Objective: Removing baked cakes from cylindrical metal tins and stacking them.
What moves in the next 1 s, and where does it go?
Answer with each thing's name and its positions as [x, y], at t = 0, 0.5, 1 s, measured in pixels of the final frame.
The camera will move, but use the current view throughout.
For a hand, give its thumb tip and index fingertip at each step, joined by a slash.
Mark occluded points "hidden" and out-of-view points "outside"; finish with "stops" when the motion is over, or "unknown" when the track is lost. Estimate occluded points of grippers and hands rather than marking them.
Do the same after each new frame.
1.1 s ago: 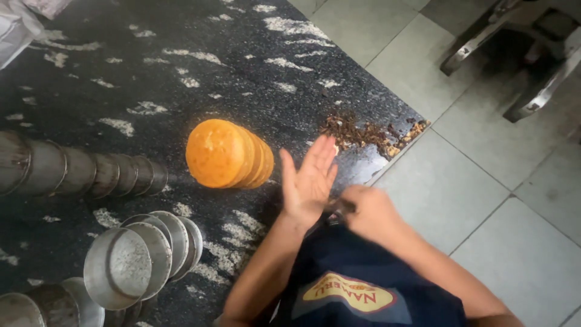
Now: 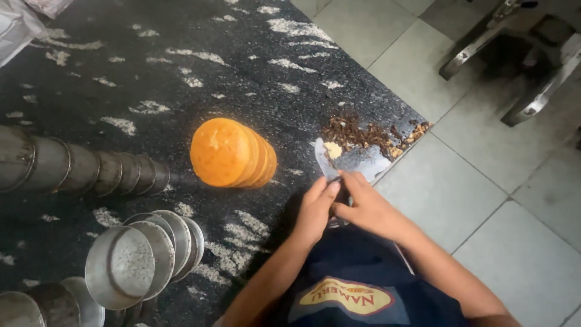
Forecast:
small knife with black handle: [334, 180] [333, 196] [332, 215]
left hand: [335, 186]/[342, 176] [353, 223]/[359, 205] [323, 204]/[337, 212]
right hand: [341, 199]/[345, 169] [332, 263]/[308, 194] [350, 258]/[334, 203]

